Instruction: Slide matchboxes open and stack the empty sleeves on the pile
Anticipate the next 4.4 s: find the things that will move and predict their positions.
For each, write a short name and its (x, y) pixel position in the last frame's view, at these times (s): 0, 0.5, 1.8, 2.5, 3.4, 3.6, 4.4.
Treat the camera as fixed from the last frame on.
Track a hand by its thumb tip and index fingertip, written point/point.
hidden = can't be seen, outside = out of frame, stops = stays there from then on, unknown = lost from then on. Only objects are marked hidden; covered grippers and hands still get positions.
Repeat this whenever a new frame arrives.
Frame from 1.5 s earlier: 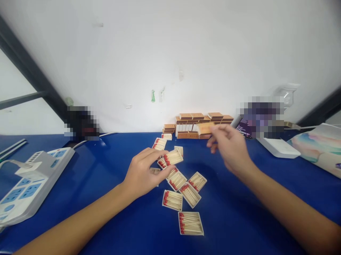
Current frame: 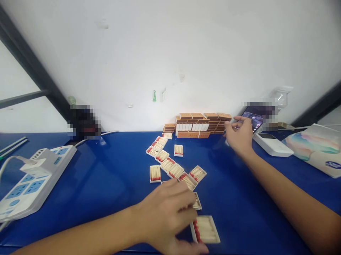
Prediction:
tray of matches: (206, 229) (198, 216) (190, 152) stops
orange matchbox sleeve: (169, 125) (169, 125) hidden (170, 127) (175, 158) (178, 158) (214, 113)
tray of matches: hidden hidden hidden hidden (165, 163) (167, 162) (194, 227)
left hand: (208, 247)/(192, 218) (194, 223)/(190, 202) (179, 132)/(177, 130) (171, 133)/(168, 126) (171, 167)/(170, 155) (173, 167)/(172, 155) (199, 248)/(195, 220)

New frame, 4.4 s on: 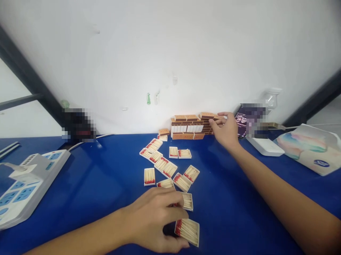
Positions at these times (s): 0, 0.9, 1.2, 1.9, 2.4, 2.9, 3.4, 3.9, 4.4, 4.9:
tray of matches: (188, 231) (186, 213) stops
orange matchbox sleeve: (164, 131) (164, 131) (165, 130) (171, 153) (211, 117) (219, 115) stops
tray of matches: hidden hidden hidden (163, 156) (176, 155) (154, 230) (155, 226) stops
left hand: (192, 252)/(189, 223) (166, 137)/(163, 130) (166, 136)/(164, 129) (173, 162)/(171, 148) (175, 167)/(171, 154) (145, 238)/(151, 219) (147, 234)/(154, 210) (149, 241)/(155, 214) (165, 131)/(162, 131) (166, 136)/(161, 132)
right hand: (209, 121)/(217, 117) (201, 135)/(200, 134) (198, 136)/(197, 136) (176, 152)/(178, 158) (218, 117)/(221, 121) (216, 120)/(227, 116) (211, 121)/(216, 117) (206, 125)/(205, 120) (206, 129)/(203, 129) (204, 131)/(201, 131)

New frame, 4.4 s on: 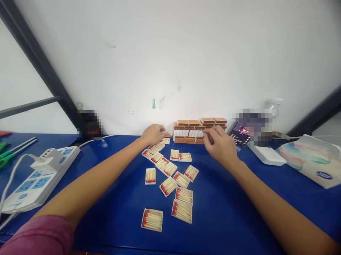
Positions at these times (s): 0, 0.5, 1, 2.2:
orange matchbox: (167, 135) (166, 136) (166, 137) (171, 157)
left hand: (168, 133)/(165, 133) (169, 138)/(164, 135) (167, 141)/(161, 141) (169, 165)/(166, 154)
right hand: (207, 134)/(204, 133) (206, 135)/(203, 135) (204, 136)/(201, 136) (176, 153)/(177, 160)

